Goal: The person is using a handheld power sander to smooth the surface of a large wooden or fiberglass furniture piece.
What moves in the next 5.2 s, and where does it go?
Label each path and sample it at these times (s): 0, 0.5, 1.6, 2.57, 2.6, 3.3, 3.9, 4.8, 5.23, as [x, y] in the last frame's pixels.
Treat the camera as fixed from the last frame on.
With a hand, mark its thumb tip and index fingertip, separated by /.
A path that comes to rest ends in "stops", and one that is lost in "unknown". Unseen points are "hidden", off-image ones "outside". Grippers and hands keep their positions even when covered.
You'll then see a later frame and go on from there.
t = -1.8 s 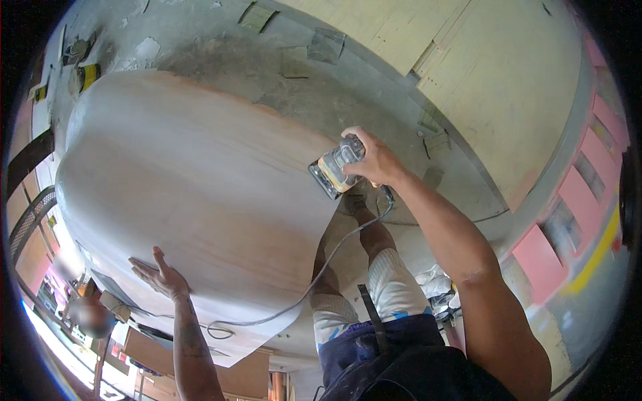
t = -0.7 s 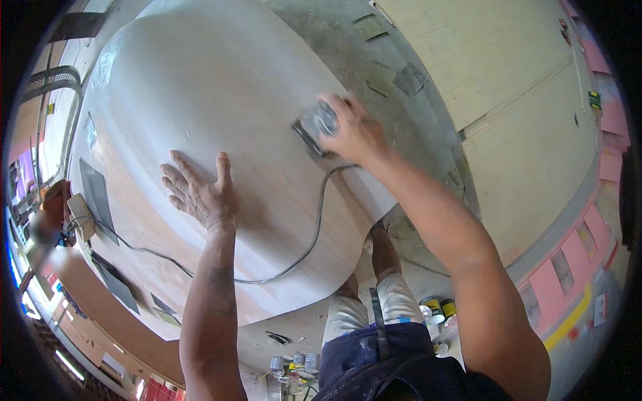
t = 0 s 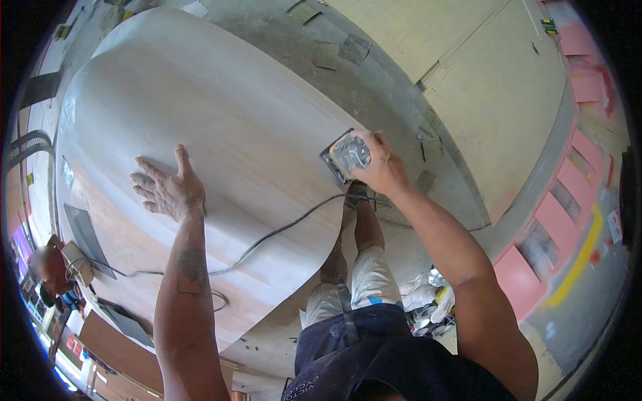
orange and grey corded palm sander: [347, 156] [313, 134] [350, 162] [348, 158] [343, 153] [234, 70] [334, 162] [268, 148] [313, 176]
right hand: [357, 162]/[360, 128] [320, 143]/[318, 110] [359, 173]/[356, 141] [359, 168]/[355, 134] [354, 162]/[349, 128] [237, 71]/[234, 39] [350, 172]/[337, 138] [284, 153]/[274, 118] [333, 183]/[315, 148]

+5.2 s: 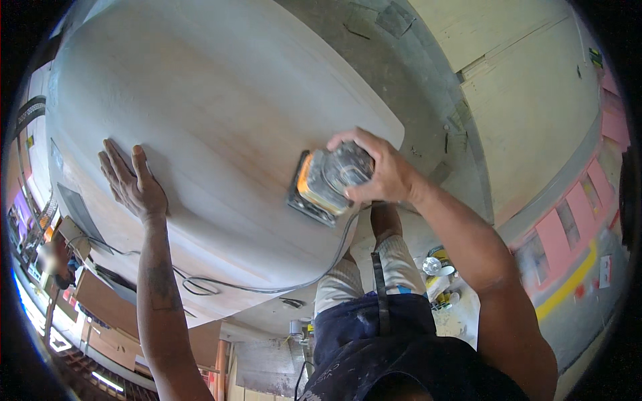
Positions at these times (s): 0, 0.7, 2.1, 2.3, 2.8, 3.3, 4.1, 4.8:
orange and grey corded palm sander: [329, 180] [316, 169] [409, 186] [411, 187] [427, 179] [421, 177] [404, 233] [367, 152]
left hand: [135, 147]/[105, 142] [138, 146]/[107, 140] [301, 169]/[288, 121] [316, 162]/[303, 115] [341, 190]/[328, 151] [352, 212]/[336, 183] [391, 267]/[364, 255] [449, 190]/[450, 153]
right hand: [351, 191]/[335, 147] [342, 177]/[324, 129] [415, 206]/[432, 175] [416, 206]/[433, 175] [436, 201]/[452, 163] [438, 195]/[440, 151] [437, 241]/[428, 185] [428, 178]/[347, 75]

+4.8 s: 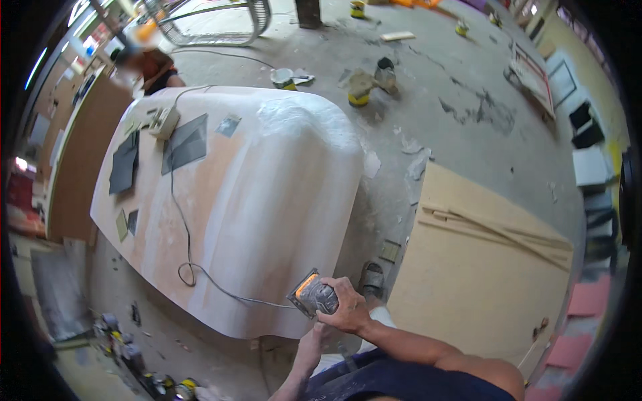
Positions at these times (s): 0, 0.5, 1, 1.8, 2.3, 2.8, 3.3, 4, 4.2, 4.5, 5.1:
orange and grey corded palm sander: [314, 295] [337, 238] [329, 166] [310, 141] [314, 204] [332, 227] [356, 221] [388, 212] [397, 237] [390, 287] [333, 369]
yellow and green paint can topped with a stained square board: [359, 87] [359, 87] [359, 87] [359, 87] [354, 90] [354, 92] [353, 91] [388, 102] [392, 95] [383, 89] [374, 155]
left hand: [318, 325]/[327, 327] [320, 247]/[345, 239] [324, 168]/[339, 168] [305, 135]/[308, 140] [296, 189]/[307, 211] [325, 221]/[336, 231] [369, 255]/[378, 259] [400, 206]/[400, 220] [408, 234]/[404, 243] [403, 289]/[399, 290] [342, 374]/[343, 369]
right hand: [318, 311]/[326, 282] [342, 279]/[341, 245] [372, 181]/[358, 151] [378, 126]/[378, 129] [359, 110]/[360, 120] [367, 108]/[373, 116] [369, 104]/[370, 107] [395, 103]/[400, 108] [402, 91]/[403, 94] [394, 80]/[394, 82] [386, 136]/[386, 136]

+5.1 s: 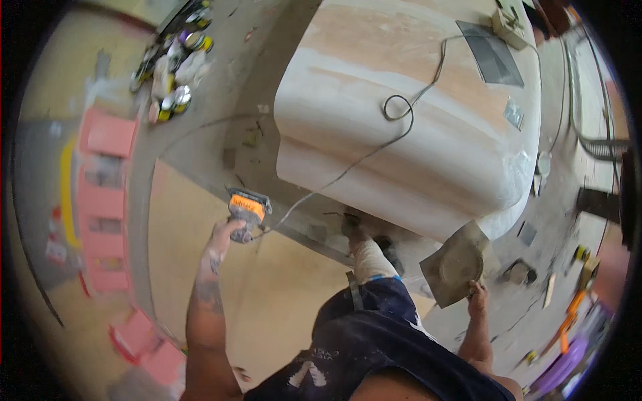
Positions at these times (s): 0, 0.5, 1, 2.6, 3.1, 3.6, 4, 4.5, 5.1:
orange and grey corded palm sander: [246, 214] [207, 145] [218, 111] [224, 117] [235, 124] [271, 155] [279, 153] [274, 142] [282, 146]
yellow and green paint can topped with a stained square board: [459, 265] [407, 251] [291, 235] hidden hidden hidden hidden hidden hidden
left hand: [241, 225]/[246, 222] [197, 153]/[209, 151] [203, 113]/[219, 115] [207, 124]/[222, 107] [217, 131]/[236, 122] [256, 159]/[272, 164] [269, 170]/[281, 165] [266, 161]/[274, 156] [272, 165]/[280, 147]
right hand: [472, 281]/[472, 280] [418, 272]/[424, 269] [287, 272]/[297, 271] [263, 217]/[268, 214] [255, 200]/[257, 192] [268, 178]/[282, 168] [278, 169]/[298, 158] [267, 159]/[292, 149] [275, 162]/[298, 153]

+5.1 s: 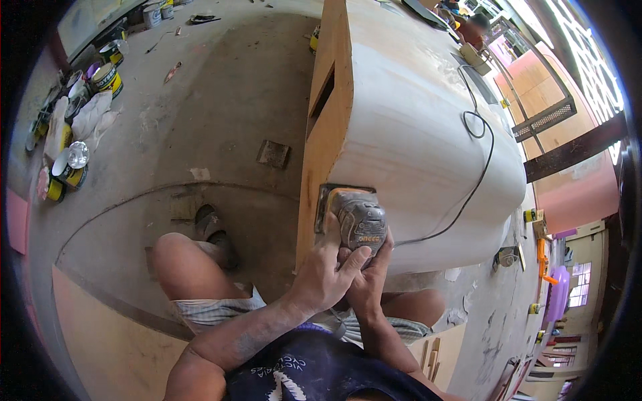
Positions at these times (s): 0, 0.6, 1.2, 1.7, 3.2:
left hand: [367, 251]/[335, 222] [365, 252]/[340, 225] [369, 245]/[350, 218] [369, 245]/[347, 216] [362, 244]/[342, 219]
right hand: [343, 249]/[378, 222] [343, 251]/[380, 221] [349, 240]/[384, 203] [343, 242]/[382, 205] [337, 242]/[377, 202]

